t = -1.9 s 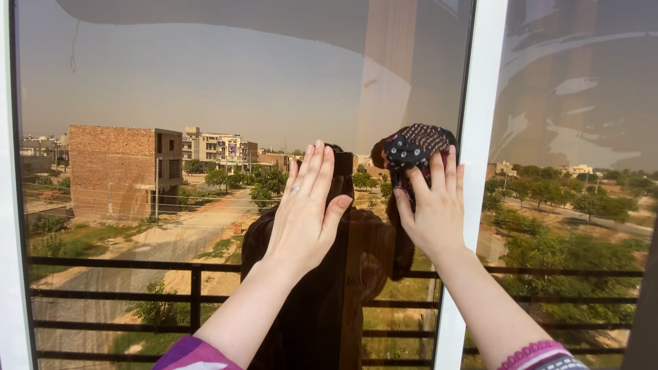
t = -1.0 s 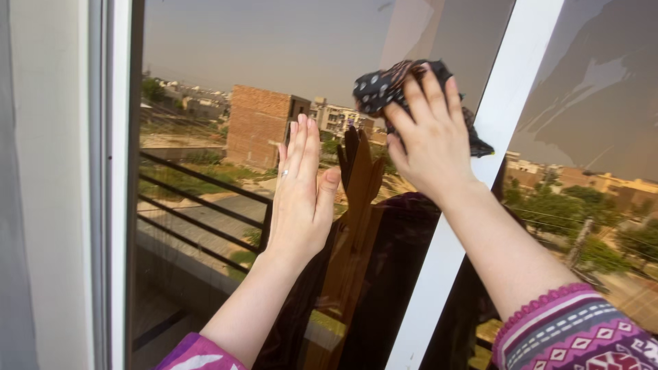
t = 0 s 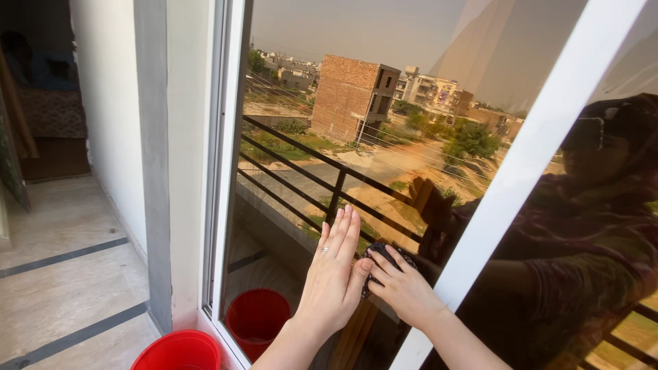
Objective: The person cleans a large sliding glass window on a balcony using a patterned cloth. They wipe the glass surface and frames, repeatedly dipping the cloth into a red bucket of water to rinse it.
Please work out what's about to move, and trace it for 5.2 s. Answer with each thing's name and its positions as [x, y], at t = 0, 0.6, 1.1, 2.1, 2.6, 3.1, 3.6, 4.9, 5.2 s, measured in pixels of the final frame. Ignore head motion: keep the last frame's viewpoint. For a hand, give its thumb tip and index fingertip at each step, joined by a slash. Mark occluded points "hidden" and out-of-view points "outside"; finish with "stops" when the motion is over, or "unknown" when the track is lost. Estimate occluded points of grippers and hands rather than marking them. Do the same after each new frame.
red and black patterned cloth: [382, 260] [466, 124] [416, 278] outside outside outside [141, 344] [185, 324] [184, 347]
left hand: [370, 255]/[354, 211] [390, 262]/[375, 209] [375, 305]/[360, 252] outside/[311, 333] outside/[233, 347] outside/[170, 357] [117, 335]/[121, 315] [126, 291]/[123, 277] [144, 305]/[143, 291]
right hand: [390, 291]/[377, 279] [474, 167]/[462, 147] [429, 317]/[417, 294] outside [305, 360]/[286, 350] [229, 351]/[219, 349] [183, 308]/[139, 337] [187, 322]/[189, 320] [188, 347]/[188, 343]

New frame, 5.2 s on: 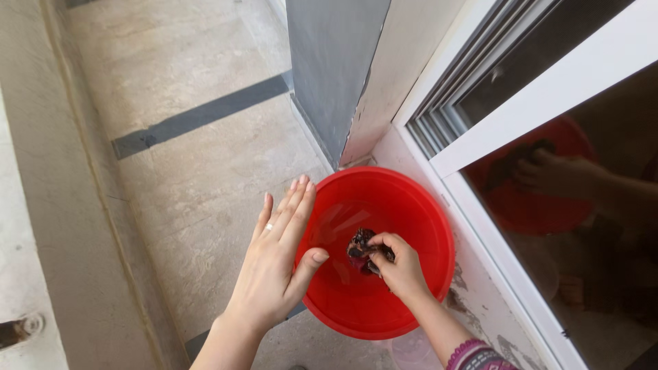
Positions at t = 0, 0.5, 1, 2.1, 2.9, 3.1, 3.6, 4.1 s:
red and black patterned cloth: [365, 252] [351, 246] [365, 255] [358, 275] [382, 270] [396, 267] [407, 263] [416, 265]
left hand: [330, 249]/[307, 184] [338, 243]/[329, 200] [341, 247]/[335, 208] [337, 249]/[333, 215] [367, 289]/[353, 215] [375, 319]/[374, 228] [383, 273]/[405, 235] [403, 279]/[433, 237]
right hand: [373, 255]/[371, 246] [346, 282]/[328, 263] [359, 273]/[355, 270] [338, 298]/[357, 260] [377, 284]/[375, 265] [392, 286]/[385, 260] [446, 263]/[425, 250] [419, 248]/[396, 238]

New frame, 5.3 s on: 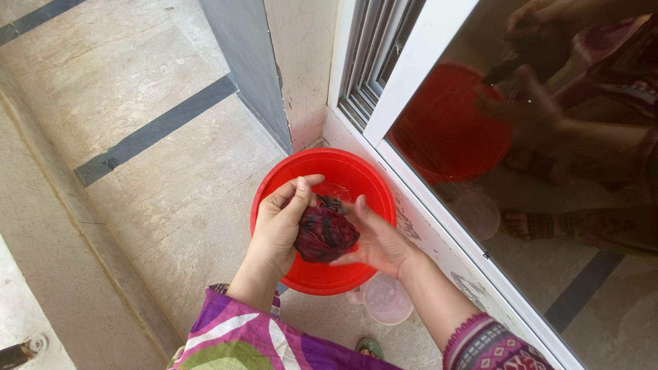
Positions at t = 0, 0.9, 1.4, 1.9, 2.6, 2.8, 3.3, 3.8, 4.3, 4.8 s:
red and black patterned cloth: [325, 232] [326, 216] [307, 215] [309, 215] [306, 219] [306, 220] [318, 239] [356, 337] hidden hidden
left hand: [306, 183]/[322, 181] [320, 185]/[322, 183] [287, 197]/[290, 200] [288, 199]/[284, 200] [288, 204]/[284, 208] [292, 205]/[289, 209] [299, 177]/[309, 172] [303, 277]/[300, 156] unknown
right hand: [365, 196]/[332, 202] [316, 238]/[326, 216] [306, 225]/[320, 219] [299, 231]/[319, 223] [300, 227]/[320, 234] [305, 231]/[322, 230] [290, 287]/[335, 167] outside/[316, 233] unknown

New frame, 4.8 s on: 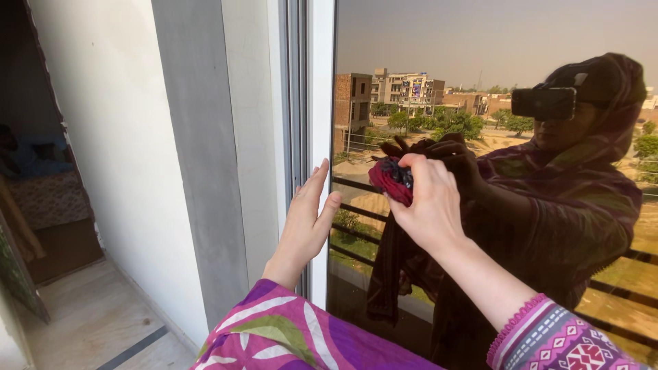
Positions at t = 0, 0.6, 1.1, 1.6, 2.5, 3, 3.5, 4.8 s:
red and black patterned cloth: [395, 180] [528, 53] [531, 18] outside outside hidden hidden hidden
left hand: [338, 192]/[324, 160] [414, 42]/[380, 15] outside outside outside unknown
right hand: [391, 196]/[401, 166] [504, 83]/[492, 69] [501, 80]/[494, 34] outside outside unknown

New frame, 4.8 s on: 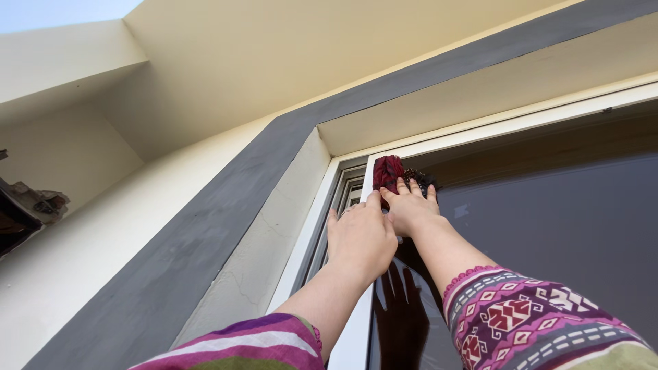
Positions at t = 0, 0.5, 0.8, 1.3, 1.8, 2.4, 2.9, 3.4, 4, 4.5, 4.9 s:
red and black patterned cloth: [397, 179] [384, 189] [451, 171] [554, 148] [652, 136] [640, 190] [477, 235] [548, 239] [626, 213] outside outside
left hand: [390, 219]/[376, 200] [395, 218]/[380, 200] [419, 209]/[398, 193] [500, 198]/[472, 184] [547, 188]/[513, 179] [566, 217]/[535, 206] [520, 232]/[490, 209] [563, 254]/[526, 229] [636, 225]/[592, 205] outside outside
right hand: [381, 218]/[385, 187] [377, 225]/[378, 201] [435, 201]/[438, 179] [539, 178]/[546, 156] [621, 174]/[640, 154] [630, 204]/[653, 200] [470, 258]/[466, 232] [562, 266]/[546, 244] [619, 248]/[617, 214] outside outside/[653, 120]

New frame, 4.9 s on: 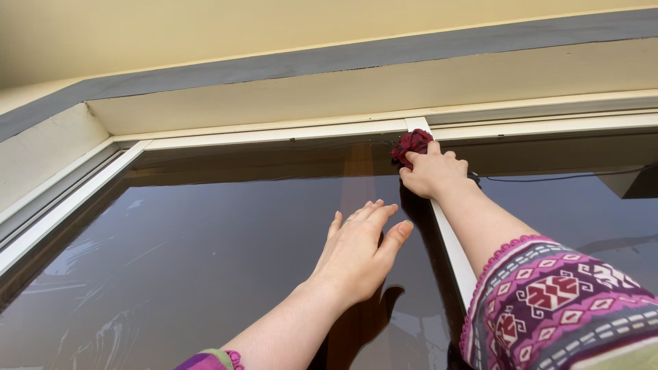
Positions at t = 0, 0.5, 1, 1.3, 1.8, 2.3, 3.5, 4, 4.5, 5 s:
red and black patterned cloth: [415, 149] [395, 180] [346, 314] outside outside hidden hidden hidden hidden hidden
left hand: [407, 226]/[389, 206] [380, 286]/[362, 244] outside outside unknown
right hand: [404, 175]/[408, 157] [389, 208]/[391, 189] [358, 366]/[346, 323] outside outside unknown

